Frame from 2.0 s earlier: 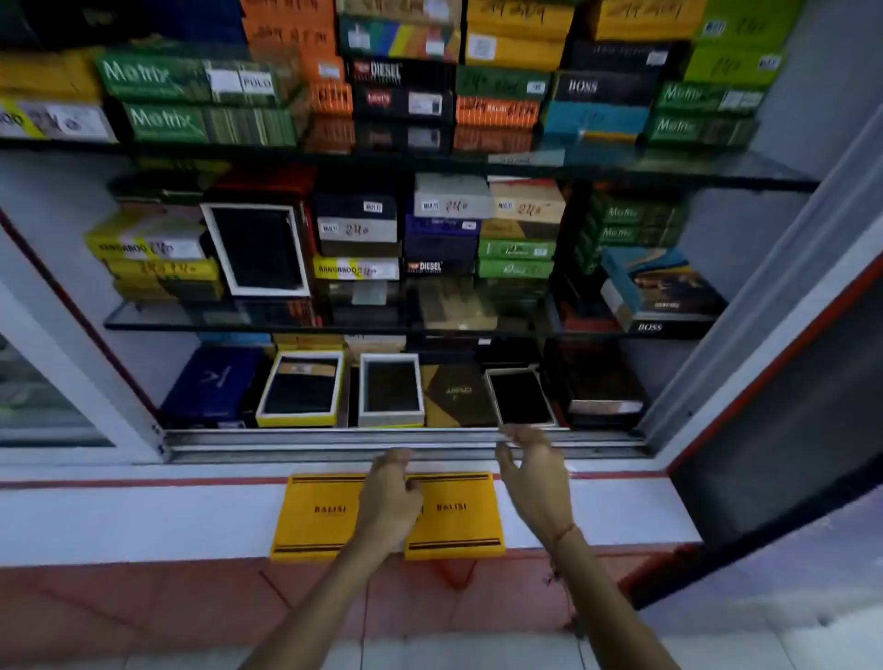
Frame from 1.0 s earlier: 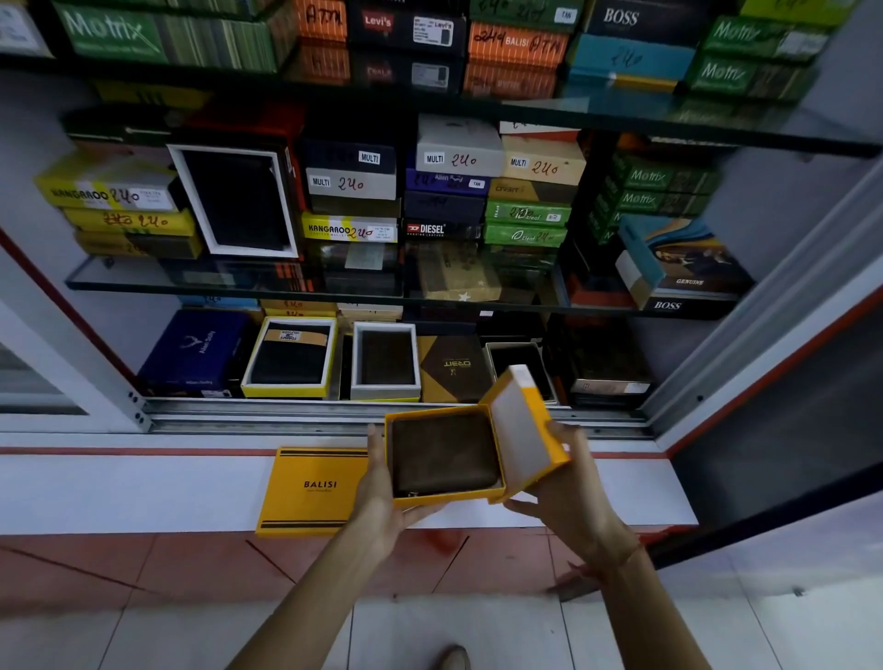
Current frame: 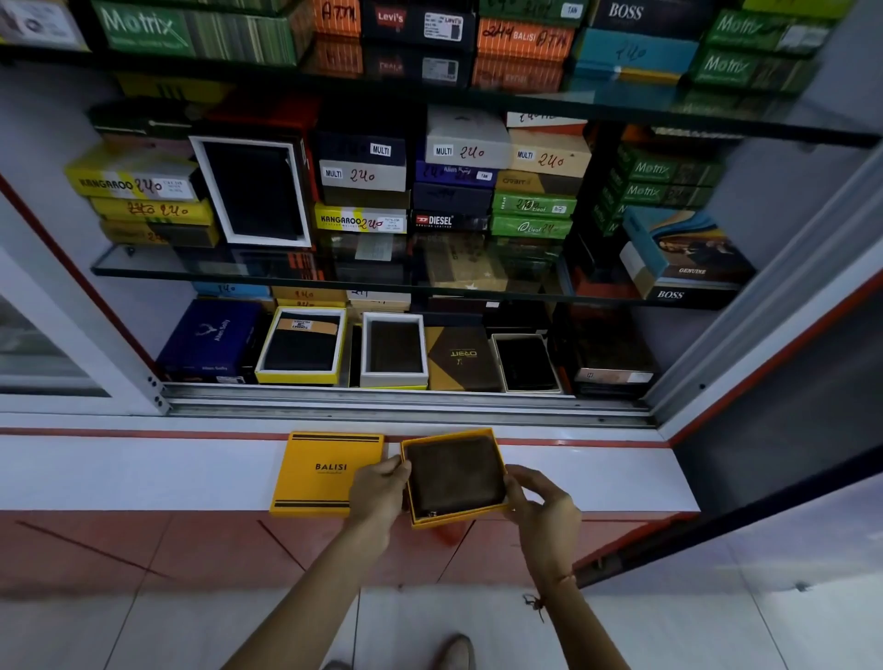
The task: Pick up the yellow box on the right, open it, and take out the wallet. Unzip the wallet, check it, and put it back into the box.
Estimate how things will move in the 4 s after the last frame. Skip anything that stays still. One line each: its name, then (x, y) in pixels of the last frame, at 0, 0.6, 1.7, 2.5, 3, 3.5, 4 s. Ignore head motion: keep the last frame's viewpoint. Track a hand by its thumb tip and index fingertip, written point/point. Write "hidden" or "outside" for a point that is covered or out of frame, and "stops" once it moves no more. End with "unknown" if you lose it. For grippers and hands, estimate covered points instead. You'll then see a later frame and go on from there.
brown zip wallet: (454, 474) (448, 457) (379, 393) (328, 401) (398, 341) (442, 458) (449, 473)
left hand: (407, 462)/(403, 457) (432, 499)/(407, 423) (327, 410)/(361, 382) (317, 367)/(369, 352) (377, 373)/(361, 336) (425, 473)/(415, 433) (426, 494)/(431, 458)
right hand: (506, 479)/(499, 473) (467, 444)/(495, 437) (466, 381)/(464, 365) (397, 381)/(389, 377) (447, 349)/(441, 350) (453, 468)/(449, 456) (456, 513)/(454, 505)

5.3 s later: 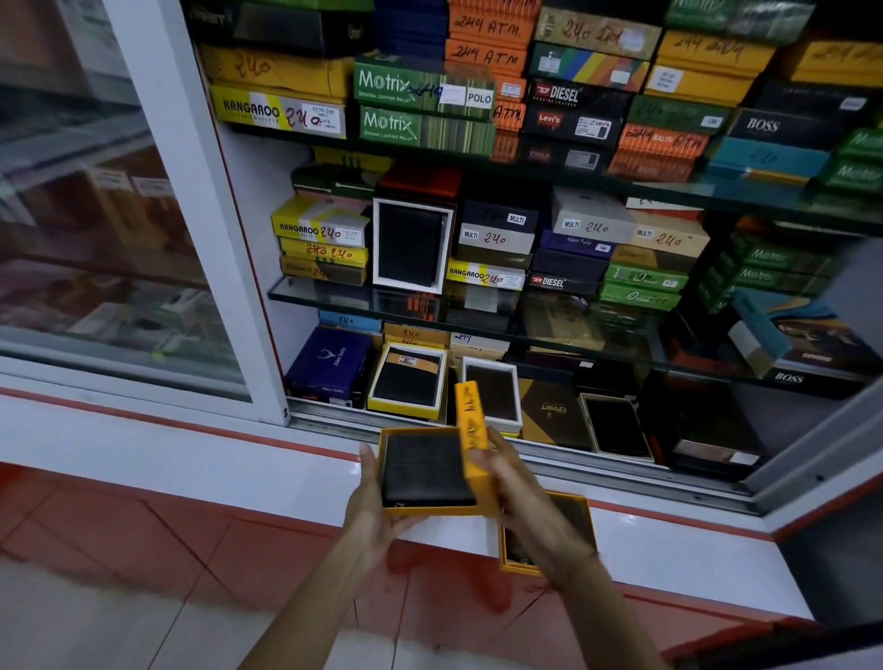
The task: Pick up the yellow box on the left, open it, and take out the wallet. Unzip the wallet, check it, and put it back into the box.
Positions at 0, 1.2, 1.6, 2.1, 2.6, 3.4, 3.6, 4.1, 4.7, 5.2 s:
yellow Balisi wallet box: (430, 471) (436, 517) (443, 520) (443, 520) (443, 520) (443, 520) (443, 520) (443, 520) (441, 512) (457, 449)
dark grey zip wallet: (425, 468) (435, 512) (448, 477) (468, 427) (454, 434) (412, 412) (441, 405) (465, 460) (441, 508) (457, 445)
left hand: (374, 445)/(415, 466) (389, 504)/(403, 503) (424, 506)/(400, 445) (455, 438)/(439, 428) (416, 430)/(421, 436) (367, 419)/(391, 409) (413, 414)/(399, 409) (433, 470)/(427, 446) (405, 503)/(405, 499) (429, 452)/(421, 450)
right hand: (474, 451)/(472, 423) (469, 530)/(473, 538) (483, 472)/(489, 466) (461, 457)/(476, 448) (535, 422)/(524, 420) (495, 389)/(482, 396) (490, 400)/(480, 404) (457, 479)/(457, 474) (477, 519)/(479, 514) (489, 456)/(507, 438)

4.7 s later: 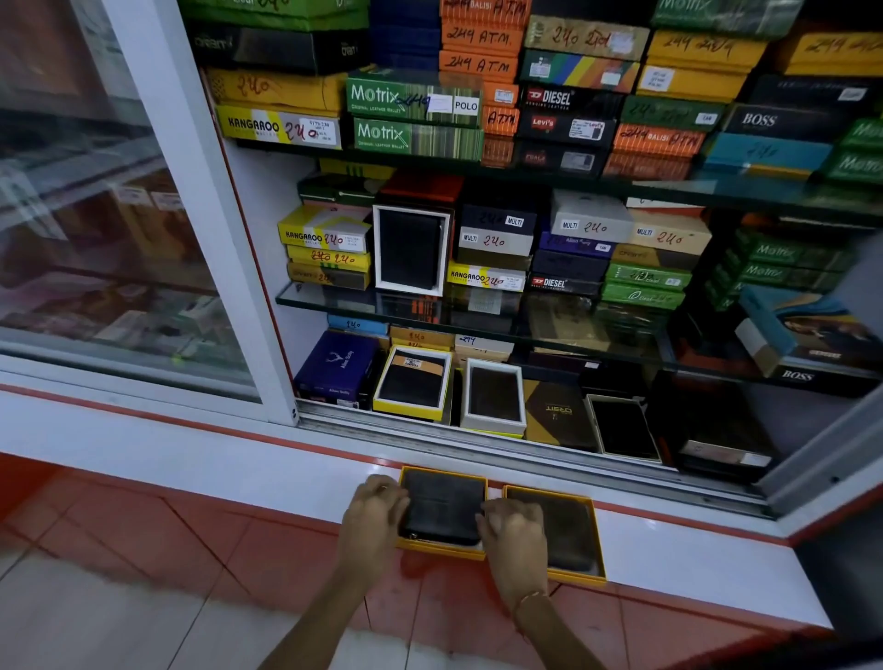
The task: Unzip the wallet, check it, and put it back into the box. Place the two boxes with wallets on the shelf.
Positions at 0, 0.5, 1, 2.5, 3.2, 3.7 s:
yellow Balisi wallet box: (555, 535) (555, 535) hidden (565, 527) (637, 292) (632, 276)
yellow Balisi wallet box: (443, 511) (455, 448) (506, 272) stops
brown zip wallet: (560, 532) (560, 532) hidden (571, 519) (662, 275) (655, 261)
dark grey zip wallet: (443, 507) (455, 444) (506, 271) stops
left hand: (407, 501)/(407, 498) (427, 450)/(420, 448) (473, 280)/(451, 257) (543, 524)/(522, 520) (600, 303)/(584, 278) (582, 291)/(580, 254)
right hand: (478, 518)/(480, 513) (486, 454)/(505, 437) (534, 294)/(556, 267) (584, 529)/(601, 541) (655, 306)/(678, 296) (650, 295)/(672, 281)

